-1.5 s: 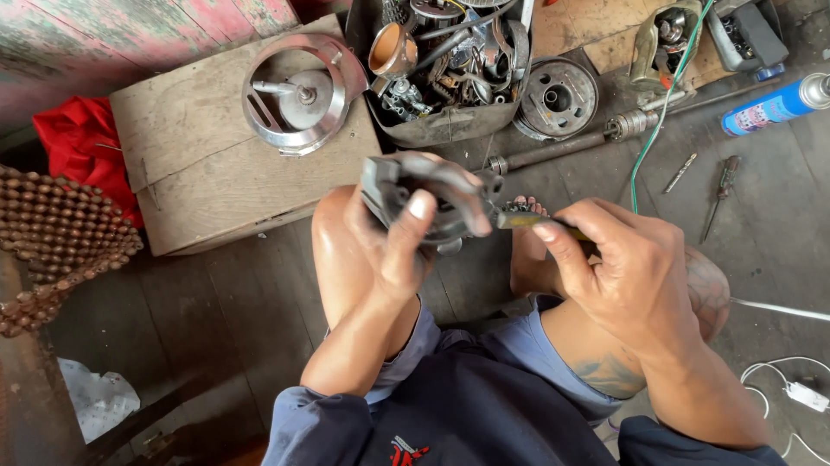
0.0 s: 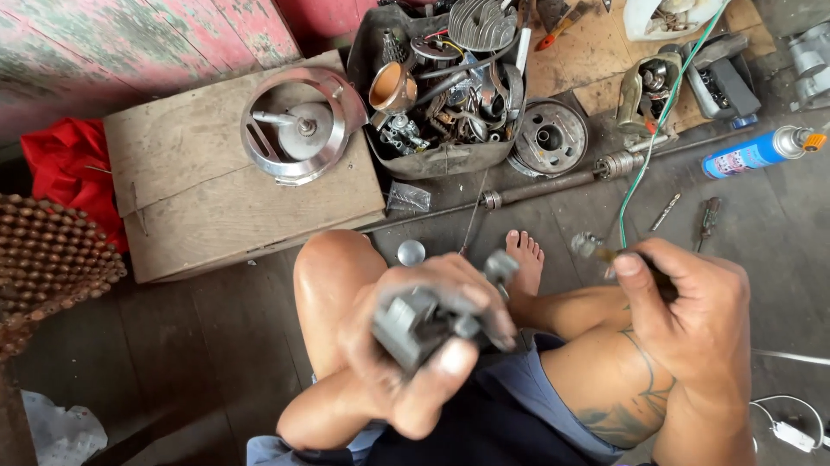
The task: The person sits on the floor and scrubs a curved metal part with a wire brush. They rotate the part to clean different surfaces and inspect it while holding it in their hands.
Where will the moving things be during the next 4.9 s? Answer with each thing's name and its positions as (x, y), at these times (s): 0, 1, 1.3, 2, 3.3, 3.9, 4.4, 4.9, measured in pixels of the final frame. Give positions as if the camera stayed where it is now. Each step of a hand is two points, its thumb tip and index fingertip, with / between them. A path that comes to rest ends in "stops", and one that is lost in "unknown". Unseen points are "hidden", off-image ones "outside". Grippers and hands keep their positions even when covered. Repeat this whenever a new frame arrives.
curved grey metal brake shoe: (434, 321) (471, 303) (477, 300) (454, 274) (460, 276) (448, 319) (425, 369) (432, 297)
yellow-handled wire brush: (629, 265) (564, 302) (568, 303) (637, 257) (570, 289) (629, 288) (613, 297) (606, 300)
left hand: (466, 343)/(474, 300) (484, 331)/(479, 289) (495, 331)/(481, 284) (430, 260)/(439, 296) (385, 224)/(441, 266) (334, 249)/(410, 302) (290, 348)/(393, 371) (337, 299)/(395, 280)
right hand: (622, 258)/(626, 279) (543, 291)/(564, 306) (538, 291)/(564, 310) (622, 239)/(647, 274) (559, 281)/(586, 306) (628, 277)/(632, 311) (607, 292)/(604, 308) (606, 299)/(605, 308)

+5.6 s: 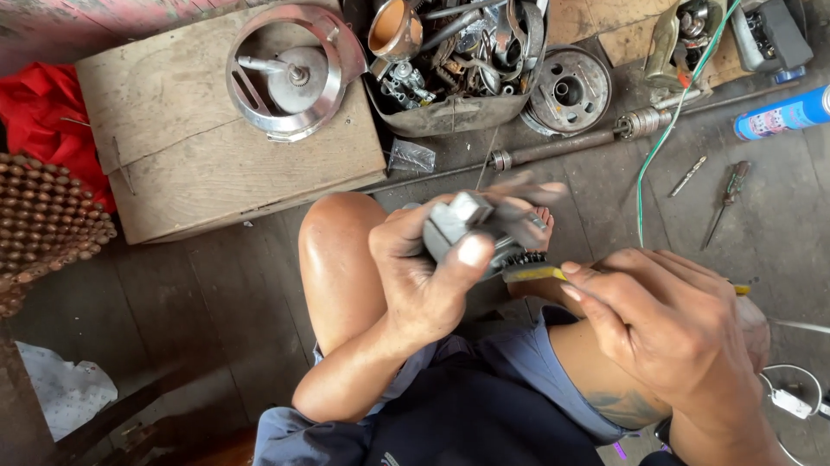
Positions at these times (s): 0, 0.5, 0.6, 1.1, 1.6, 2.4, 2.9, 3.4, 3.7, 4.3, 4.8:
curved grey metal brake shoe: (477, 233) (491, 227) (501, 234) (490, 225) (532, 214) (584, 261) (524, 253) (569, 255) (550, 221) (534, 193) (549, 196)
yellow-handled wire brush: (577, 274) (562, 275) (554, 286) (594, 262) (601, 267) (757, 223) (690, 181) (749, 166) (784, 166) (674, 208) (662, 231)
left hand: (493, 239)/(516, 213) (510, 218)/(524, 228) (521, 217)/(543, 217) (505, 199)/(523, 198) (550, 190)/(552, 207) (517, 248)/(627, 153) (388, 324)/(503, 212) (552, 329)/(559, 220) (551, 304)/(546, 211) (533, 242)/(514, 169) (540, 232)/(527, 170)
right hand: (574, 277)/(578, 280) (563, 282)/(558, 284) (545, 290)/(552, 290) (604, 281)/(597, 275) (600, 272)/(593, 280) (728, 234)/(689, 193) (644, 215)/(607, 171) (664, 195)/(650, 142) (771, 226)/outside (672, 201)/(690, 204) (647, 224)/(673, 225)

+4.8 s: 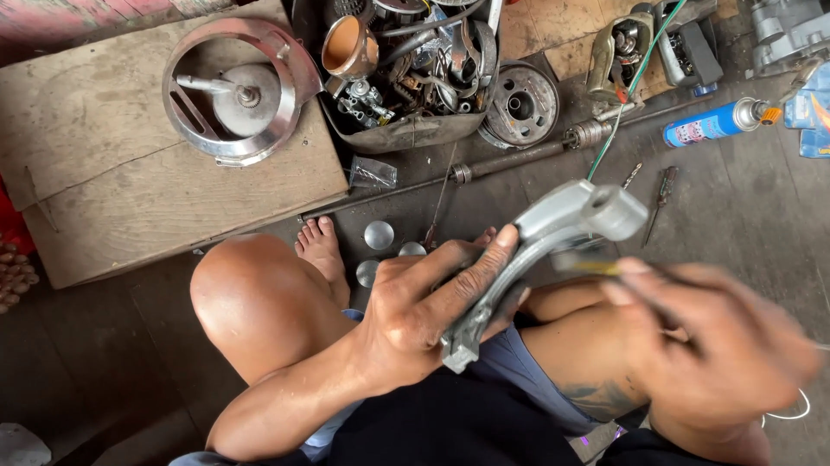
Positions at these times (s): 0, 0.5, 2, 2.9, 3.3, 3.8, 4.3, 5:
curved grey metal brake shoe: (529, 254) (557, 261) (574, 284) (568, 267) (568, 273) (563, 271) stops
yellow-handled wire brush: (629, 274) (689, 304) (595, 319) (579, 324) (566, 334) (570, 329) stops
left hand: (521, 284)/(508, 232) (541, 300)/(529, 249) (550, 337)/(570, 269) (562, 320)/(567, 268) (569, 312)/(566, 266) (551, 307)/(561, 273) (562, 313)/(561, 271) (564, 323)/(564, 298)
right hand: (615, 268)/(639, 269) (690, 312)/(728, 303) (598, 307)/(600, 323) (576, 320)/(582, 329) (573, 329)/(578, 345) (580, 333)/(581, 331) (572, 326)/(584, 323) (565, 324)/(579, 326)

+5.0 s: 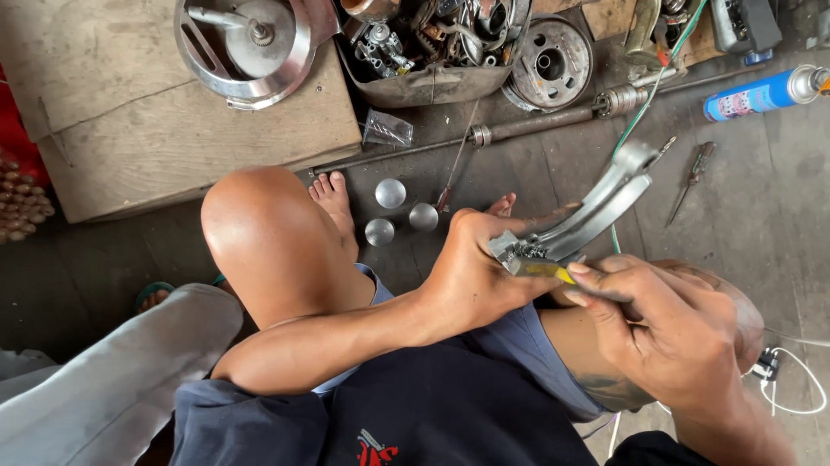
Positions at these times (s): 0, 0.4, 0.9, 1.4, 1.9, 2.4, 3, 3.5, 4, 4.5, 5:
curved grey metal brake shoe: (581, 220) (589, 225) (601, 223) (590, 224) (591, 218) (579, 204) (582, 199) (587, 197) (589, 198) (595, 205) (583, 198)
yellow-handled wire brush: (577, 280) (575, 289) (641, 293) (570, 285) (589, 290) (598, 300) (610, 294) (617, 309) (608, 313) (627, 298) (617, 291)
left hand: (575, 279)/(577, 254) (572, 272)/(581, 245) (572, 278)/(580, 250) (572, 278)/(573, 256) (575, 262)/(581, 211) (554, 250)/(559, 189) (501, 207)/(559, 193) (485, 201)/(569, 190) (507, 207)/(569, 192) (490, 211)/(575, 200) (482, 224)/(565, 194)
right hand: (576, 279)/(590, 283) (578, 289)/(589, 286) (641, 285)/(648, 286) (575, 283)/(579, 287) (591, 299)/(593, 277) (587, 303)/(610, 301) (599, 290)/(621, 301) (610, 305)/(634, 314) (595, 312)/(622, 318) (615, 303)/(640, 303) (604, 286)/(627, 297)

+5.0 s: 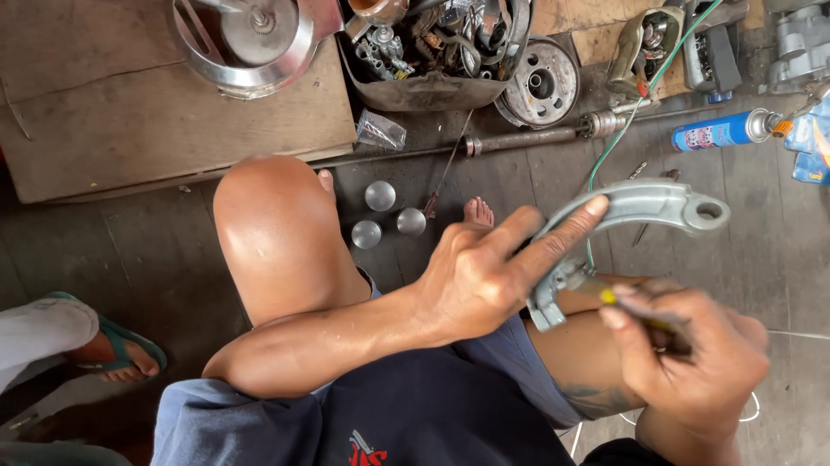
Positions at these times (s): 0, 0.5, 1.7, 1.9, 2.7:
curved grey metal brake shoe: (603, 212) (614, 254) (618, 194) (548, 117) (563, 160)
yellow-handled wire brush: (622, 303) (720, 247) (718, 143) (707, 209) (591, 237)
left hand: (497, 231)/(588, 208) (530, 251)/(595, 244) (620, 224)/(632, 232) (548, 154)/(550, 138) (551, 229)/(538, 182)
right hand: (610, 297)/(631, 309) (678, 294)/(737, 233) (692, 186)/(695, 116) (704, 239)/(700, 184) (588, 234)/(593, 238)

